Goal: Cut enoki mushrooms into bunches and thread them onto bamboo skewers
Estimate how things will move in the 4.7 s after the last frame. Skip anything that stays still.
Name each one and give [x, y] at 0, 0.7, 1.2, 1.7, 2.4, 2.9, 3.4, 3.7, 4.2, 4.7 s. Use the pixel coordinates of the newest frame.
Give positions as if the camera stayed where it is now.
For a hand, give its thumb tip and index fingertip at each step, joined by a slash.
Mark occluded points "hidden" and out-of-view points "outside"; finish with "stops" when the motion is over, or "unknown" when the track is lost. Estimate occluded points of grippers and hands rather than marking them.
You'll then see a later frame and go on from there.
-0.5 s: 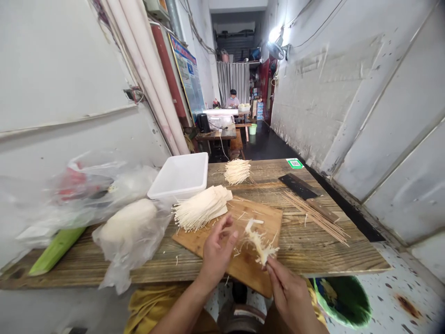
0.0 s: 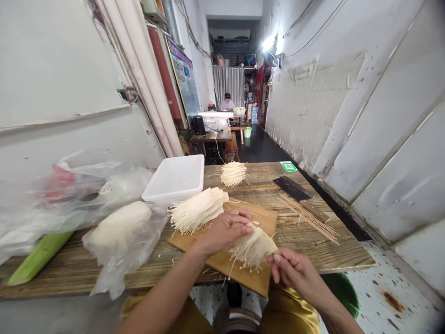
skewered enoki mushroom bunch: [254, 247] [258, 245] [257, 250] [260, 256] [256, 240] [309, 223] [301, 234] [296, 240] [290, 249] [283, 255]
small enoki mushroom strip: [256, 224] [256, 224] [256, 224] [256, 224] [256, 224] [256, 224] [257, 222] [259, 223] [261, 221] [268, 220]
left hand: [254, 229]/[258, 224] [255, 227]/[256, 235] [257, 232]/[256, 240] [259, 235]/[259, 241] [245, 230]/[245, 226] [233, 213]/[234, 211] [259, 222]/[260, 225] [258, 222]/[258, 228] [260, 222]/[262, 222] [267, 221]/[263, 218]
right hand: [273, 255]/[267, 266] [287, 255]/[275, 249] [285, 259]/[272, 253] [276, 254]/[269, 257] [273, 242]/[274, 253] [325, 241]/[324, 249] unknown

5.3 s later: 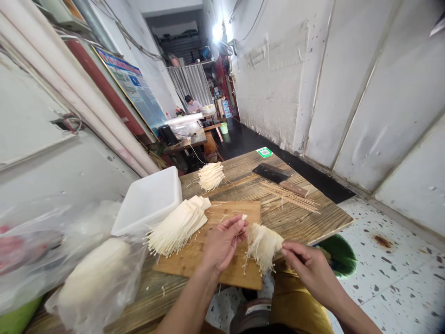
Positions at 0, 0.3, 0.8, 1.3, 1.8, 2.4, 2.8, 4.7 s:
skewered enoki mushroom bunch: [264, 245] [264, 246] [263, 245] [260, 247] [252, 248] [236, 218] [233, 227] [231, 182]
small enoki mushroom strip: [243, 219] [241, 217] [242, 217] [250, 227] hidden hidden hidden hidden
left hand: [245, 220]/[243, 218] [242, 217]/[242, 216] [243, 219]/[242, 217] [249, 228]/[246, 226] [242, 226]/[246, 229] [210, 217]/[218, 216] [204, 232]/[200, 221] [197, 263]/[200, 248]
right hand: [282, 250]/[277, 255] [282, 252]/[278, 256] [280, 250]/[277, 254] [278, 249]/[278, 260] [266, 243]/[275, 260] [239, 234]/[234, 234] [242, 254]/[236, 253] [242, 195]/[243, 188]

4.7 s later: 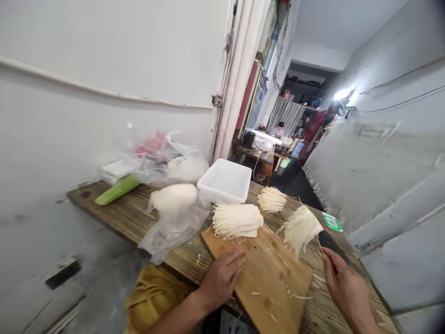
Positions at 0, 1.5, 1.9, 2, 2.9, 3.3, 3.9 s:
skewered enoki mushroom bunch: [302, 228] [273, 197] stops
left hand: [237, 270]/[247, 260] [234, 263]/[241, 256] [240, 253]/[250, 244] [246, 240]/[252, 223] [249, 222]/[248, 219] [250, 213]/[245, 214] [250, 226]/[248, 208]
right hand: [323, 257]/[319, 249] [292, 208]/[295, 204] [349, 284]/[351, 283] [358, 300]/[357, 300] [346, 306]/[343, 311] [347, 303]/[345, 309] [352, 301]/[351, 304]

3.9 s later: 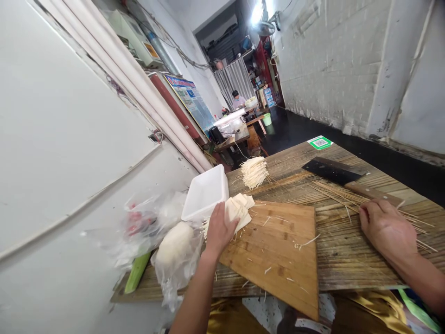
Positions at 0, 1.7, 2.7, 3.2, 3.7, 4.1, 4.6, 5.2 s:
flat enoki mushroom bunch: [227, 212] [189, 237] [231, 266] stops
bamboo skewer: hidden [310, 217] [277, 246] stops
left hand: [234, 218]/[223, 205] [173, 222]/[181, 214] [237, 241]/[248, 238] [240, 242]/[250, 240] [242, 243]/[249, 242] [240, 243]/[249, 241] [241, 245]/[249, 243] [244, 244]/[248, 242]
right hand: [359, 206]/[363, 208] [320, 229]/[315, 217] [313, 262]/[296, 251] [313, 261]/[297, 249] [315, 265]/[298, 251] [316, 263]/[298, 251] [320, 264]/[299, 252] [316, 265]/[297, 253]

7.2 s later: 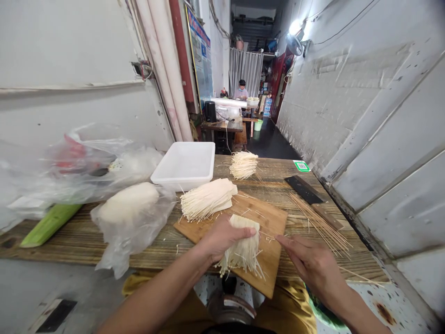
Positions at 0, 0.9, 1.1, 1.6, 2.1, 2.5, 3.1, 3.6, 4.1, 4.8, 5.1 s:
flat enoki mushroom bunch: [243, 243] [246, 244] [246, 241] [248, 240] [253, 243] [258, 235] [261, 241] [261, 238] [264, 243] [271, 243] [267, 237]
bamboo skewer: [270, 236] [268, 236] [269, 233] [271, 233] [272, 236] [277, 234] [277, 233] [280, 235] [282, 236] [285, 236] [285, 241]
left hand: [261, 232]/[257, 222] [263, 236]/[260, 223] [263, 232]/[260, 222] [259, 229]/[260, 224] [266, 235]/[265, 229] [264, 230]/[261, 234] [269, 233]/[267, 236] [264, 228]/[266, 226] [266, 232]/[267, 232] [269, 234]/[273, 227] [262, 235]/[266, 218]
right hand: [288, 246]/[274, 238] [281, 243]/[269, 239] [282, 238]/[270, 234] [283, 239]/[271, 235] [281, 239]/[270, 236] [285, 237]/[274, 234] [280, 236]/[270, 234] [287, 236]/[278, 235] [288, 239]/[278, 238] [287, 240]/[278, 239] [292, 251]/[279, 245]

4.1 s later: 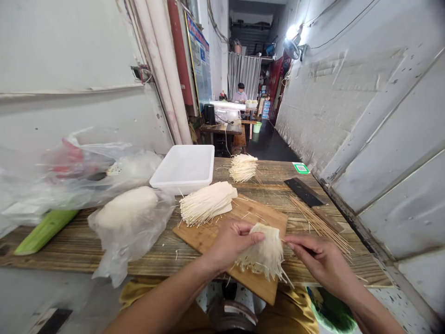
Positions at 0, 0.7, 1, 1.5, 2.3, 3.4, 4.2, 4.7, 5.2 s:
flat enoki mushroom bunch: [265, 249] [273, 248] [269, 243] [267, 239] [244, 238] [242, 240] [240, 239] stops
bamboo skewer: [283, 240] [286, 241] [286, 246] [276, 229] [266, 258] [270, 258] hidden hidden hidden
left hand: [268, 236]/[268, 237] [271, 239]/[274, 232] [263, 240]/[267, 223] [265, 235]/[268, 221] [258, 232]/[264, 228] [273, 260]/[270, 232] [272, 259]/[267, 234] unknown
right hand: [290, 244]/[279, 242] [288, 245]/[279, 243] [294, 256]/[280, 250] [278, 233]/[270, 233] [270, 277]/[259, 275] [273, 279]/[271, 288] [266, 266]/[265, 270] unknown

